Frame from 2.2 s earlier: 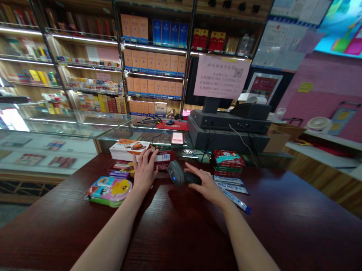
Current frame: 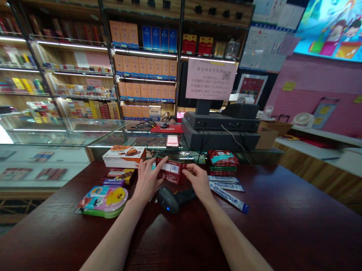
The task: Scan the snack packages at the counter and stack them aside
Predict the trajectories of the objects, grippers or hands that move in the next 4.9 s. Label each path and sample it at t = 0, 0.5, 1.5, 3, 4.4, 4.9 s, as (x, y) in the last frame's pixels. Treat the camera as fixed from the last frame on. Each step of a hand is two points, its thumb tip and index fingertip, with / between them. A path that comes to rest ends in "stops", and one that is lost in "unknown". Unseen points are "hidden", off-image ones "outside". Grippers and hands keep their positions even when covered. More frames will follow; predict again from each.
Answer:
green and dark red snack package: (170, 171) (173, 168) (158, 166) stops
left hand: (160, 177)/(166, 158) (164, 176)/(162, 156) (147, 173)/(149, 162) (146, 178)/(150, 168) (146, 178)/(151, 166) (147, 176)/(152, 168)
right hand: (183, 170)/(182, 169) (186, 166)/(186, 168) (169, 167)/(168, 170) (169, 173)/(161, 165) (169, 176)/(162, 169) (180, 175)/(174, 169)

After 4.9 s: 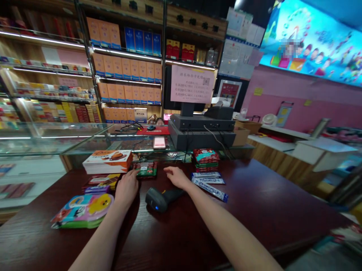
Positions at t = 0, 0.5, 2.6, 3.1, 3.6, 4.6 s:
teal and dark red snack package: (206, 155) (206, 155) (206, 155) (207, 158) (195, 157) (163, 158)
left hand: (134, 179)/(139, 171) (140, 176)/(144, 170) (203, 166)/(202, 158) (204, 166)/(203, 162) (188, 165)/(190, 160) (152, 172)/(153, 161)
right hand: (168, 175)/(162, 170) (190, 171)/(183, 166) (214, 162)/(211, 155) (215, 167)/(211, 159) (205, 170)/(201, 158) (178, 173)/(173, 159)

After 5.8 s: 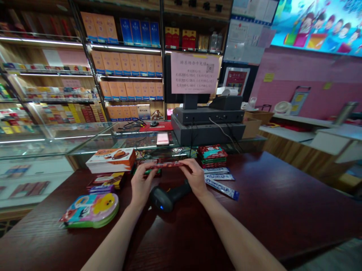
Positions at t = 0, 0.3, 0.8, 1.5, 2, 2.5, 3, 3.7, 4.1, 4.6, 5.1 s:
teal and dark red snack package: (168, 163) (167, 165) (167, 166) (171, 166) (168, 167) (167, 166) (163, 166) (155, 165) (154, 165) (153, 166) (150, 165)
left hand: (155, 169)/(155, 166) (155, 168)/(154, 165) (155, 166)/(149, 159) (163, 176)/(160, 154) (162, 178)/(158, 152) (161, 176)/(156, 153) (160, 177)/(153, 154) (155, 174)/(146, 155) (152, 174)/(144, 156) (149, 175)/(143, 156) (148, 174)/(141, 155)
right hand: (181, 166)/(178, 163) (181, 165)/(179, 164) (180, 164)/(180, 164) (183, 159)/(185, 156) (181, 160)/(182, 157) (179, 162)/(179, 155) (176, 166)/(177, 151) (178, 172)/(176, 160) (179, 190)/(173, 175) (179, 202)/(167, 183) (176, 196)/(168, 179)

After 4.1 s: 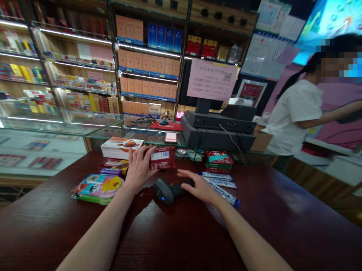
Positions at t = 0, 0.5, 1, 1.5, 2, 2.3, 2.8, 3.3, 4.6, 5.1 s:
black handheld barcode scanner: (169, 191) (169, 191) (171, 184) (178, 172) (180, 172) (180, 172) (171, 193) (172, 195) stops
teal and dark red snack package: (162, 158) (160, 159) (158, 158) (158, 158) (157, 157) (157, 157) (159, 158) (161, 159) (169, 162) (168, 157)
left hand: (158, 167)/(154, 148) (155, 167)/(153, 148) (154, 166)/(151, 147) (152, 166)/(151, 147) (152, 167)/(150, 147) (152, 166)/(150, 147) (154, 166)/(152, 147) (156, 168)/(154, 148) (160, 168)/(158, 148) (155, 158)/(156, 156)
right hand: (182, 185)/(178, 170) (179, 197)/(171, 177) (178, 191)/(173, 173) (184, 181)/(183, 161) (186, 180)/(186, 160) (186, 181)/(185, 160) (179, 197)/(172, 176) (184, 196)/(173, 179) (180, 163)/(180, 164) (182, 161)/(179, 161)

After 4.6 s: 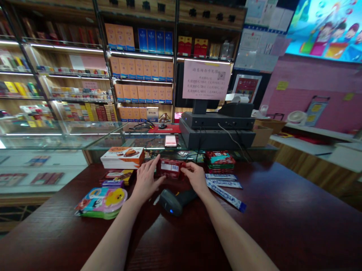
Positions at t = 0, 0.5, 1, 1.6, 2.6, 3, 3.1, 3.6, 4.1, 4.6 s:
teal and dark red snack package: (170, 168) (169, 164) (167, 162) (163, 161) (156, 163) stops
left hand: (162, 175)/(159, 155) (156, 166)/(157, 164) (159, 167)/(156, 167) (153, 168)/(153, 156) (147, 175)/(153, 168) (145, 176)/(152, 167) (145, 177)/(152, 167) (145, 177)/(151, 167) (146, 175)/(152, 166) (153, 173)/(159, 167)
right hand: (182, 168)/(182, 169) (183, 166)/(181, 166) (178, 170)/(177, 164) (175, 171)/(170, 162) (166, 173)/(160, 169) (164, 172)/(160, 168) (164, 172)/(159, 168) (164, 172)/(159, 167) (170, 172)/(165, 167) (191, 173)/(186, 167)

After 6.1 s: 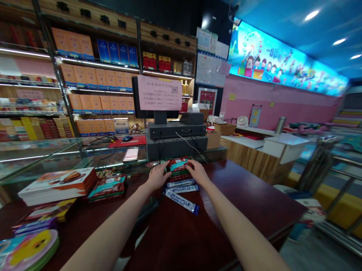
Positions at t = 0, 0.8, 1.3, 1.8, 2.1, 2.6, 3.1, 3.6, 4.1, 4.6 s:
teal and dark red snack package: (179, 165) (178, 167) (166, 169) (140, 170) (132, 173) (127, 174) (129, 173) (130, 179) (128, 180) (126, 181)
left hand: (169, 173)/(169, 162) (174, 176)/(175, 169) (156, 183)/(159, 170) (128, 187)/(132, 173) (121, 189)/(124, 177) (116, 191)/(118, 180) (117, 192)/(119, 181) (115, 191)/(118, 186) (113, 185)/(115, 181) (119, 188)/(108, 168)
right hand: (187, 166)/(186, 161) (186, 172)/(185, 164) (175, 176)/(173, 165) (154, 181)/(151, 166) (148, 184)/(144, 169) (146, 186)/(140, 171) (148, 183)/(140, 172) (147, 182)/(143, 179) (142, 180)/(142, 179) (141, 177)/(143, 178)

